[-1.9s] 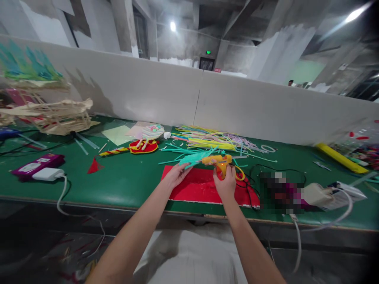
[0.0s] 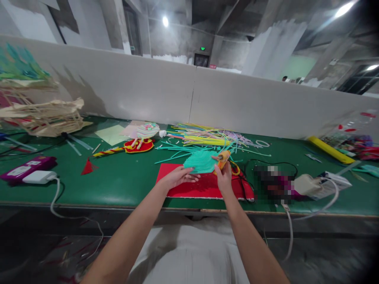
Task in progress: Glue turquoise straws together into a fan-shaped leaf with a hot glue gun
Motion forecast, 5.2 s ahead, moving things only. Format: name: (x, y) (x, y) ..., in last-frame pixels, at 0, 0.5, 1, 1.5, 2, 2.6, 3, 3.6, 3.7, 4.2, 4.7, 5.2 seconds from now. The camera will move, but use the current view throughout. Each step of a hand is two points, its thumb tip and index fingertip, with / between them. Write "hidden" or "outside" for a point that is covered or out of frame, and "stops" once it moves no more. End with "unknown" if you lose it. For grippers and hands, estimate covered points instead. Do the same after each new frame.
orange hot glue gun: (224, 159) (220, 159) (210, 161) (223, 158) (211, 160) (207, 161) (207, 161) (209, 160) (209, 160) (212, 159) (215, 158) (217, 158)
turquoise fan-shaped straw leaf: (201, 162) (197, 164) (188, 160) (185, 151) stops
left hand: (195, 169)/(196, 172) (194, 169)/(192, 170) (186, 158)/(184, 164) (184, 158)/(182, 160) (189, 161)/(184, 165) stops
right hand: (215, 165)/(217, 158) (212, 166)/(216, 157) (208, 169)/(214, 161) (216, 165)/(222, 162) (209, 168)/(213, 162) (208, 169)/(210, 161) (209, 168)/(211, 161) (212, 168)/(212, 161) (212, 168)/(212, 160) (215, 168)/(215, 160) (218, 168)/(218, 161) (219, 167)/(219, 161)

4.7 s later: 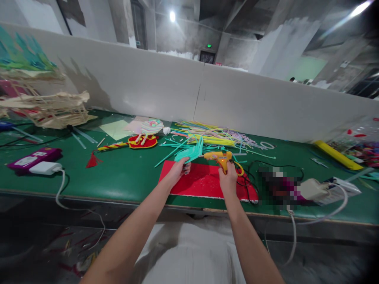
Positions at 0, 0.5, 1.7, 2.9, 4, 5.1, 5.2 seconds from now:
orange hot glue gun: (220, 158) (222, 158) (244, 159) (243, 165) (248, 168) stops
turquoise fan-shaped straw leaf: (190, 152) (190, 152) (195, 156) (195, 166) (193, 169) stops
single turquoise straw: (166, 157) (166, 157) (166, 157) (176, 151) (187, 149) (207, 157) (207, 157)
left hand: (191, 158)/(186, 164) (191, 158)/(186, 164) (195, 161)/(189, 168) (172, 153)/(170, 159) (166, 150)/(165, 151) (177, 156)/(177, 153) (180, 158)/(182, 150)
right hand: (222, 167)/(222, 161) (223, 167)/(224, 161) (240, 165)/(245, 164) (238, 166)/(240, 162) (213, 169)/(211, 168) (234, 153)/(230, 155) (233, 153)/(229, 156)

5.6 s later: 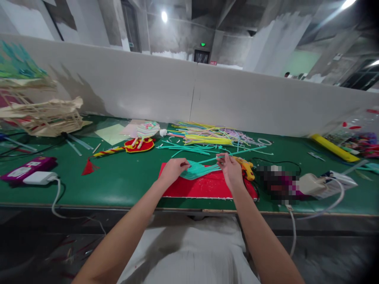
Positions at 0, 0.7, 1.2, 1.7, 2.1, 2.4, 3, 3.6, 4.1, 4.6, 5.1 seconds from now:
single turquoise straw: (207, 161) (207, 182) (202, 184) (206, 186) (206, 186) (206, 186) (216, 191) stops
left hand: (188, 165)/(189, 167) (174, 164)/(177, 163) (173, 164)/(175, 165) (176, 179)/(178, 175) (176, 176)/(176, 175) (176, 175)/(176, 175) (176, 175)/(176, 176) (173, 169)/(174, 170) (174, 172)/(174, 172) (175, 175)/(176, 174) (175, 175)/(175, 176)
right hand: (228, 152)/(223, 155) (203, 179)/(201, 176) (201, 183)/(202, 184) (204, 184)/(205, 185) (204, 186)/(205, 188) (203, 186)/(205, 188) (186, 179)/(186, 179) stops

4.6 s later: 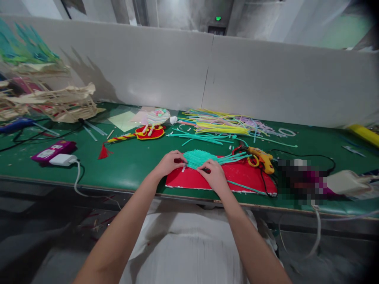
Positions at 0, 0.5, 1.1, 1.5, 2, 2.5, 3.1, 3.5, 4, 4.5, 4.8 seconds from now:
turquoise fan-shaped straw leaf: (199, 158) (199, 158) (199, 158) (199, 158) (203, 160) (206, 160) (203, 158) (204, 157) (202, 157) stops
single turquoise straw: (230, 182) (230, 182) (230, 182) (230, 182) (245, 186) (217, 175) (212, 174) (238, 183) (236, 181) (234, 164) (233, 158)
left hand: (186, 164)/(186, 163) (186, 164)/(186, 164) (185, 163)/(186, 164) (185, 164)/(186, 162) (187, 161)/(187, 160) (192, 159)/(194, 159) (188, 162)/(190, 163) (198, 166)/(199, 166) stops
right hand: (198, 169)/(198, 170) (198, 169)/(198, 170) (198, 169)/(198, 170) (198, 168)/(198, 170) (211, 169)/(210, 168) (216, 174)/(217, 175) (209, 173)/(210, 172) (204, 171)/(204, 170) (204, 169)/(203, 170) stops

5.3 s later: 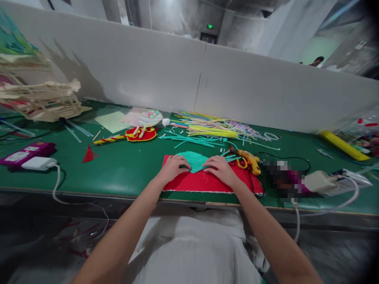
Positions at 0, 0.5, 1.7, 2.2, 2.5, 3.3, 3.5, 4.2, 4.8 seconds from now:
turquoise fan-shaped straw leaf: (195, 160) (195, 161) (195, 157) (192, 157) (188, 166) (189, 164) (189, 164) (188, 163) (190, 166)
single turquoise straw: (229, 160) (230, 160) (213, 166) (218, 165) (216, 168) (203, 173) (206, 174) (209, 172) (212, 171)
left hand: (188, 170)/(190, 170) (188, 169)/(190, 170) (182, 156)/(175, 149) (177, 155)/(171, 148) (172, 160)/(169, 154) (189, 173)/(192, 172) (189, 172)/(192, 172) (195, 179)/(200, 166) (181, 162)/(185, 158)
right hand: (204, 170)/(202, 167) (206, 170)/(204, 171) (214, 159)/(215, 158) (236, 154)/(233, 152) (238, 155)/(234, 152) (204, 171)/(207, 172) (208, 167)/(211, 170) (227, 163)/(227, 166) (252, 157)/(258, 159)

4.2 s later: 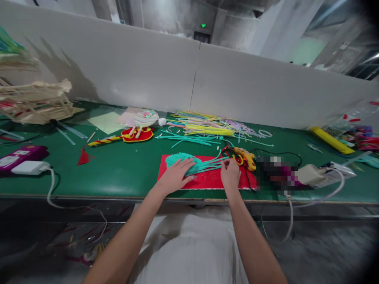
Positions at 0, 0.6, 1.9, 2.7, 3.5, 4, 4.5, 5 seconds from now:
orange hot glue gun: (247, 157) (246, 155) (252, 145) (212, 153) (215, 149) (211, 152) stops
turquoise fan-shaped straw leaf: (186, 162) (189, 164) (191, 158) (193, 156) (188, 153) stops
single turquoise straw: (207, 170) (210, 169) (213, 162) hidden hidden hidden hidden hidden
left hand: (194, 177)/(198, 164) (179, 160)/(183, 156) (185, 164)/(188, 162) (189, 161)/(192, 157) (185, 157)/(188, 154) stops
right hand: (224, 160)/(224, 163) (248, 154)/(253, 156) (242, 150)/(254, 150) (210, 160)/(212, 158) (213, 157)/(219, 154) (210, 161)/(217, 156) stops

